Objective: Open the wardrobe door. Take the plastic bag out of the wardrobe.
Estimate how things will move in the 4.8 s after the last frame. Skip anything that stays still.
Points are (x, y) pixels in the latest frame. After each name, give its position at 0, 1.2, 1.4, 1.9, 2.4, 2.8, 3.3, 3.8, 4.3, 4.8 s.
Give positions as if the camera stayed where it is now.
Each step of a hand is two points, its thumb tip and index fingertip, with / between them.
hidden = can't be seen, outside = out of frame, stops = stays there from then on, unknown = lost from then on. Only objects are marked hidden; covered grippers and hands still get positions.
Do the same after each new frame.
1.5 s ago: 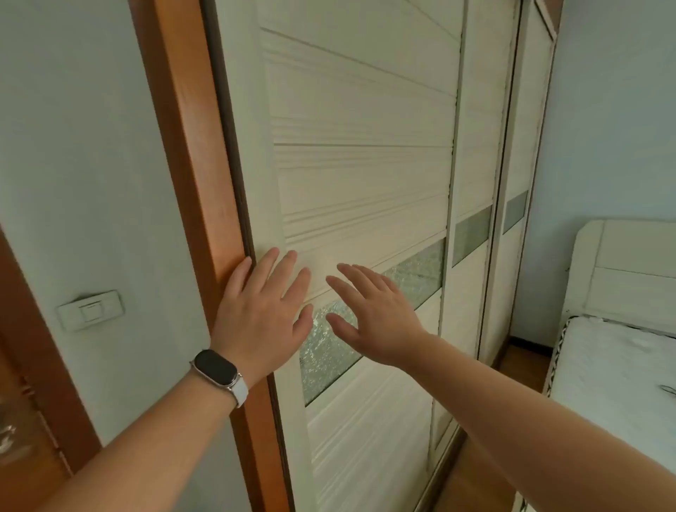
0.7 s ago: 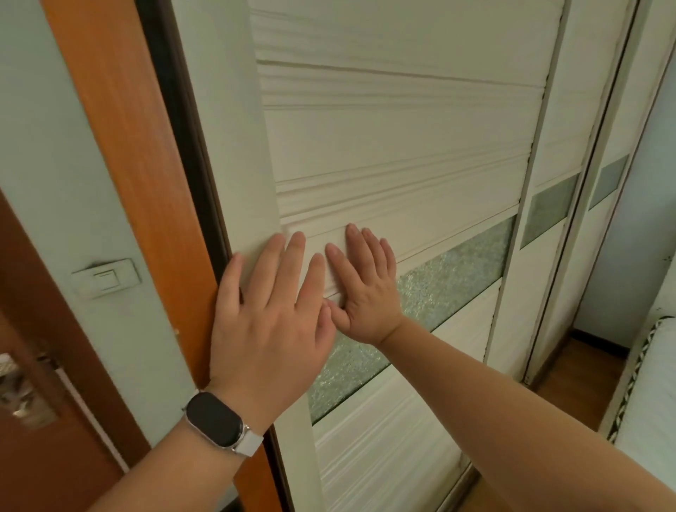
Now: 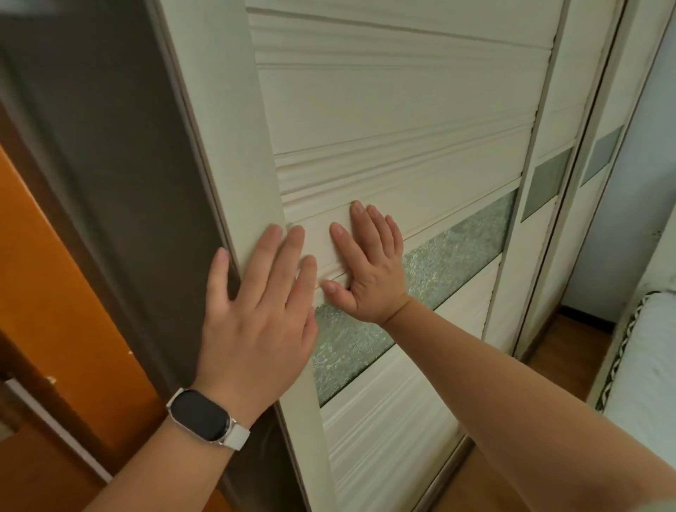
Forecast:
white sliding wardrobe door: (407, 190) (476, 168) (481, 164) (486, 167) (495, 164) (503, 163) (507, 161) (510, 160) (474, 352) (474, 352)
left hand: (306, 299)/(297, 253) (426, 232)/(429, 206) (437, 228)/(439, 203) (450, 220)/(451, 202) (468, 212)/(469, 194) (489, 200)/(491, 182) (504, 190)/(505, 177) (512, 188)/(510, 177) (463, 242)/(463, 227) (364, 322)/(359, 311)
right hand: (322, 268)/(334, 211) (440, 208)/(448, 173) (447, 203)/(458, 171) (457, 198)/(466, 173) (473, 194)/(480, 166) (495, 182)/(500, 158) (510, 174)/(514, 153) (514, 174)/(521, 153) (496, 220)/(493, 204) (397, 304)/(389, 290)

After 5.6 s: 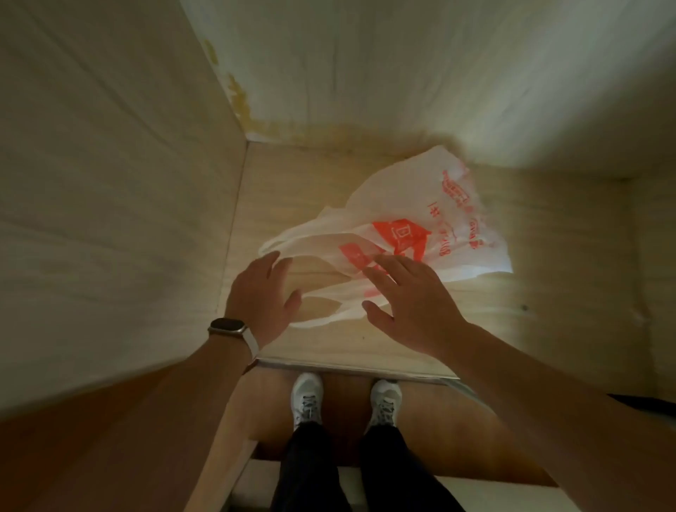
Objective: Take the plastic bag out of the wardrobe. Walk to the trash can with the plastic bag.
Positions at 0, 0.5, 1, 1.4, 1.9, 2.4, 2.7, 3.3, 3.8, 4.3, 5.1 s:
white plastic bag with red print: (407, 227) (407, 227) (415, 237) (415, 235) (378, 240) (316, 283) (308, 307) outside outside outside hidden
left hand: (297, 291)/(286, 262) (302, 280)/(290, 255) (310, 307)/(303, 309) (321, 281)/(310, 295) (362, 222)/(332, 249) (354, 146)/(288, 238) unknown
right hand: (367, 302)/(368, 271) (357, 310)/(360, 283) (363, 314)/(366, 289) (375, 303)/(379, 278) (398, 285)/(408, 247) (369, 320)/(416, 210) (388, 370)/(420, 228) unknown

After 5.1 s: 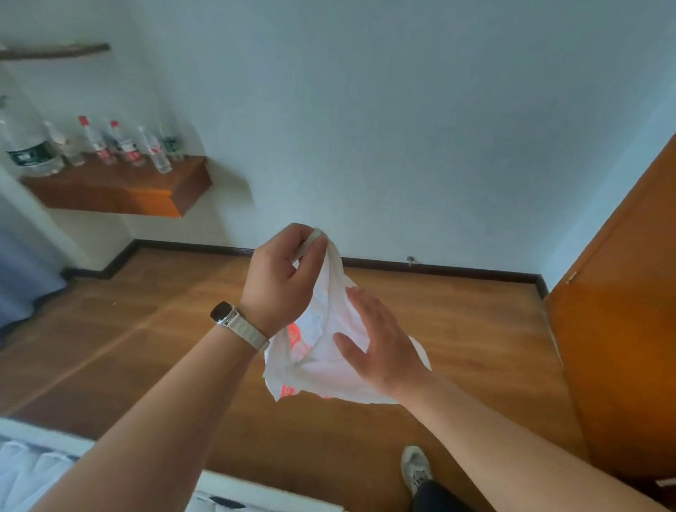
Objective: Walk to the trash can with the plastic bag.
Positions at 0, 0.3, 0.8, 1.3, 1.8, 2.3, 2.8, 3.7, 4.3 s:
white plastic bag with red print: (325, 343) (293, 297) (274, 221) (258, 204) (173, 188) (74, 189) outside outside outside
left hand: (318, 237)/(320, 251) (287, 198)/(286, 212) (253, 159)/(256, 169) (226, 150)/(231, 159) (143, 130)/(148, 140) (28, 139)/(36, 146) outside outside outside
right hand: (334, 332)/(343, 287) (303, 281)/(304, 252) (275, 221)/(266, 201) (254, 204)/(245, 188) (178, 179)/(176, 168) (79, 185)/(74, 175) outside outside outside

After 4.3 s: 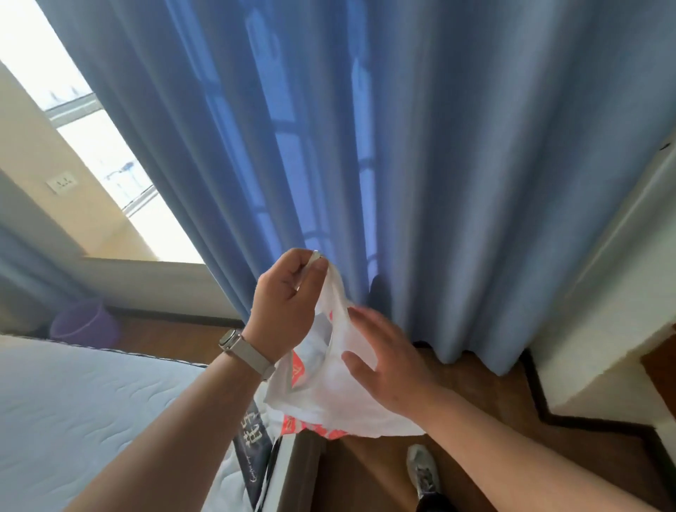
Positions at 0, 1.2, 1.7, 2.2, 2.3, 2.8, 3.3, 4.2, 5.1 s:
white plastic bag with red print: (327, 375) (202, 225) (129, 223) (87, 219) (80, 214) (49, 206) outside outside (25, 282)
left hand: (321, 258)/(322, 271) (168, 173)/(173, 179) (91, 177)/(98, 182) (42, 179)/(49, 182) (37, 175)/(44, 178) (9, 175)/(15, 176) outside outside outside/(2, 273)
right hand: (342, 348)/(344, 307) (206, 227)/(196, 210) (134, 229)/(121, 214) (93, 223)/(79, 216) (86, 218)/(72, 211) (54, 211)/(46, 205) (4, 213)/(1, 206) outside (32, 286)/(33, 284)

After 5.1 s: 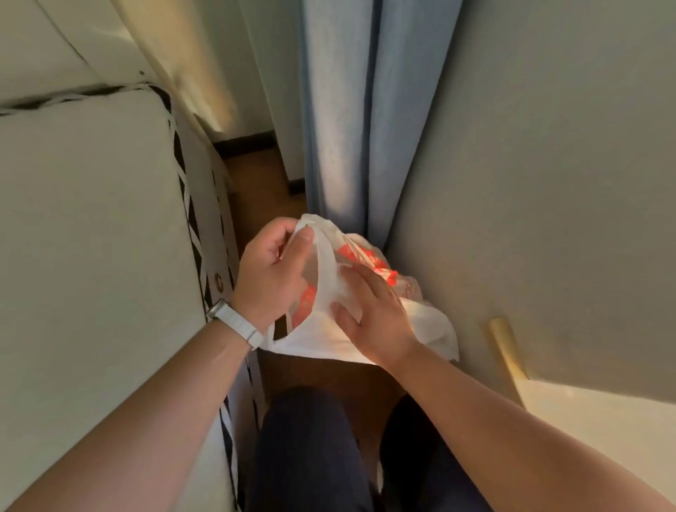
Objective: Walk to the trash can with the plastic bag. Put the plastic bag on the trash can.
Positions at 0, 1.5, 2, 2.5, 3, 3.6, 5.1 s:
white plastic bag with red print: (333, 301) (312, 308) (313, 321) (315, 322) (313, 319) (319, 308) (334, 319)
left hand: (307, 227)/(314, 237) (294, 278)/(294, 286) (297, 275)/(296, 285) (288, 271)/(289, 278) (290, 268)/(293, 274) (309, 277)/(313, 287) (284, 268)/(289, 272)
right hand: (335, 302)/(343, 271) (334, 295)/(335, 292) (346, 320)/(346, 294) (366, 327)/(364, 321) (361, 322)/(364, 326) (344, 305)/(339, 305) (397, 303)/(403, 294)

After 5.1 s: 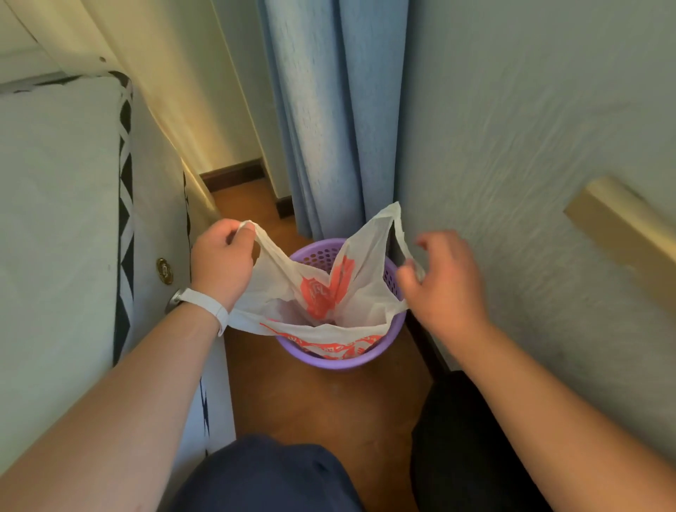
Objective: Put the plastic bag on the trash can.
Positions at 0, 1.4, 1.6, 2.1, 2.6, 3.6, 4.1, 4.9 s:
white plastic bag with red print: (322, 296) (339, 301) (335, 296) (342, 302) (334, 308) (332, 307) (328, 300) (325, 316)
left hand: (245, 220)/(255, 233) (276, 253)/(274, 263) (258, 242)/(253, 248) (305, 289)/(315, 272) (312, 274)/(313, 245) (286, 272)/(290, 247) (307, 298)/(312, 283) (287, 381)/(284, 385)
right hand: (412, 259)/(419, 247) (394, 249)/(399, 255) (396, 242)/(398, 246) (388, 238)/(390, 244) (343, 268)/(336, 255) (376, 284)/(374, 289) (375, 300)/(375, 286) (387, 358)/(386, 362)

